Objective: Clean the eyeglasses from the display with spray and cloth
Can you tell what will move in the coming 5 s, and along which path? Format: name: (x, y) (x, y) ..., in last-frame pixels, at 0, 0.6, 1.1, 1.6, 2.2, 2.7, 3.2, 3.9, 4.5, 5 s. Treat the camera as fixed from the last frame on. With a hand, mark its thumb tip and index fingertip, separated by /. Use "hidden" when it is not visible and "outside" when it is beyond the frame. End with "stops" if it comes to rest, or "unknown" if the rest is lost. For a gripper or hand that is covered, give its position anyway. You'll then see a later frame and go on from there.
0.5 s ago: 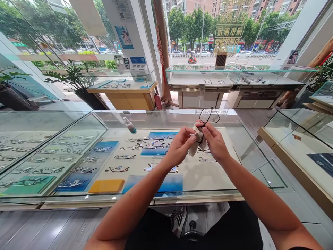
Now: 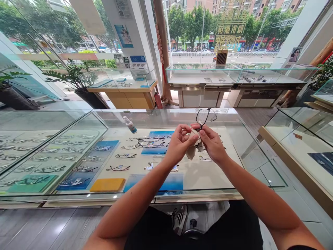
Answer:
black full-rim eyeglasses: (201, 128) (201, 127) (200, 127) (201, 123) (199, 79) (201, 81) (199, 84) (197, 86) (197, 85) (201, 83)
beige cleaning cloth: (193, 144) (192, 146) (193, 145) (194, 141) (191, 107) (194, 108) (191, 109) stops
left hand: (200, 135)/(190, 132) (202, 137)/(198, 128) (201, 136)/(201, 141) (204, 134)/(203, 128) (196, 83)/(199, 94) (207, 106)/(204, 99) (195, 91)/(198, 102) (191, 90)/(198, 96) (196, 94)/(197, 95) (189, 92)/(192, 102)
right hand: (199, 131)/(192, 128) (200, 131)/(192, 126) (200, 131)/(191, 126) (202, 123)/(191, 125) (200, 78)/(187, 85) (203, 79)/(191, 88) (199, 83)/(187, 88) (196, 85)/(186, 88) (195, 86)/(188, 89) (202, 81)/(197, 86)

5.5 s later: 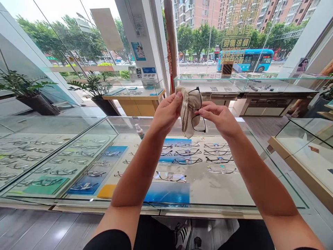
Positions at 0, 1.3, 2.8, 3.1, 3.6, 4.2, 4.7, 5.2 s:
black full-rim eyeglasses: (197, 111) (203, 112) (199, 114) (200, 111) (212, 109) (214, 114) (209, 102) (196, 86)
beige cleaning cloth: (187, 111) (192, 115) (189, 108) (189, 115) (172, 101) (185, 109) (174, 105) (170, 102)
left hand: (185, 91)/(191, 100) (194, 101)/(193, 106) (198, 97)/(196, 99) (183, 86)/(191, 95) (194, 103)/(179, 107) (206, 113)/(196, 93) (202, 114)/(181, 85) unknown
right hand: (198, 110)/(196, 113) (200, 108)/(200, 117) (198, 109)/(195, 118) (200, 105)/(197, 115) (214, 102)/(209, 113) (215, 111)/(212, 122) (233, 92)/(227, 97) (218, 100)/(225, 82)

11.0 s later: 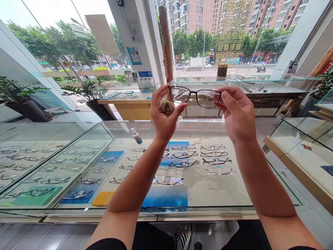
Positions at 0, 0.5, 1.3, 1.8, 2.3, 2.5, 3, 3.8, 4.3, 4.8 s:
black full-rim eyeglasses: (195, 97) (198, 103) (203, 114) (205, 102) (180, 114) (156, 140) (156, 168) (162, 168) (143, 164) (143, 164)
beige cleaning cloth: (167, 107) (174, 108) (175, 112) (176, 111) (164, 121) (148, 128) (150, 158) (154, 160) (158, 152) (158, 138)
thin-framed eyeglasses with tag: (181, 156) (181, 156) (181, 156) (181, 156) (181, 156) (181, 156) (181, 156) (181, 156) (166, 154) (169, 144)
left hand: (188, 106)/(173, 86) (193, 110)/(180, 88) (201, 123)/(189, 94) (196, 105)/(190, 110) (186, 116)/(181, 119) (165, 132)/(163, 134) (149, 164)/(147, 166) (151, 163)/(152, 163) (156, 156)/(156, 156) (163, 145)/(160, 147)
right hand: (222, 92)/(215, 92) (215, 100)/(212, 97) (204, 114)/(205, 115) (205, 103)/(207, 105) (187, 126)/(188, 126) (197, 122)/(213, 132) (206, 136)/(214, 143) (204, 138)/(212, 144) (203, 138)/(211, 144) (205, 135)/(219, 141)

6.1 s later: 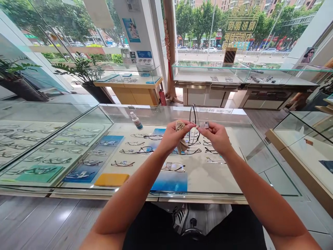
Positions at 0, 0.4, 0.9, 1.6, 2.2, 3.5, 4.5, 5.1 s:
beige cleaning cloth: (181, 133) (182, 132) (182, 134) (176, 129) (185, 136) (184, 143) (181, 148) (181, 148)
small spray bottle: (136, 121) (136, 121) (136, 121) (136, 121) (136, 121) (136, 121) (135, 119) (141, 111)
thin-framed eyeglasses with tag: (195, 125) (194, 126) (193, 125) (182, 120) (195, 124) (207, 118) stops
left hand: (194, 124)/(193, 127) (196, 126)/(193, 130) (197, 127)/(192, 131) (185, 116)/(182, 120) (198, 128)/(193, 131) (184, 130)/(187, 124) (145, 123)/(139, 120) (148, 111)/(147, 110)
right hand: (198, 127)/(201, 133) (220, 115)/(218, 115) (199, 127)/(211, 116) (205, 128)/(212, 116) (190, 137)/(190, 125) (201, 125)/(199, 121) (201, 126)/(199, 123) (202, 124)/(199, 124)

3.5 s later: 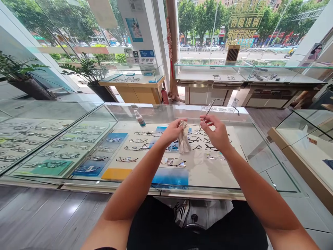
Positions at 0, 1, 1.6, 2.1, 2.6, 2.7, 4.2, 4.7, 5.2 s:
small spray bottle: (139, 119) (137, 117) (143, 109) (177, 122) (182, 126) (182, 126) (133, 118) (135, 121) (135, 121)
thin-framed eyeglasses with tag: (207, 115) (207, 117) (207, 115) (197, 123) (194, 127) (195, 125) (205, 118) stops
left hand: (185, 128)/(188, 122) (148, 121)/(141, 118) (150, 109)/(149, 108) (175, 110)/(181, 124) (184, 118)/(186, 127) (183, 117)/(186, 127) (144, 122)/(139, 119) (163, 115)/(159, 116) (182, 150)/(170, 149)
right hand: (201, 122)/(199, 119) (201, 123)/(199, 121) (203, 121)/(199, 122) (192, 129)/(192, 134) (191, 131)/(187, 136) (193, 129)/(189, 134) (204, 118)/(199, 122) stops

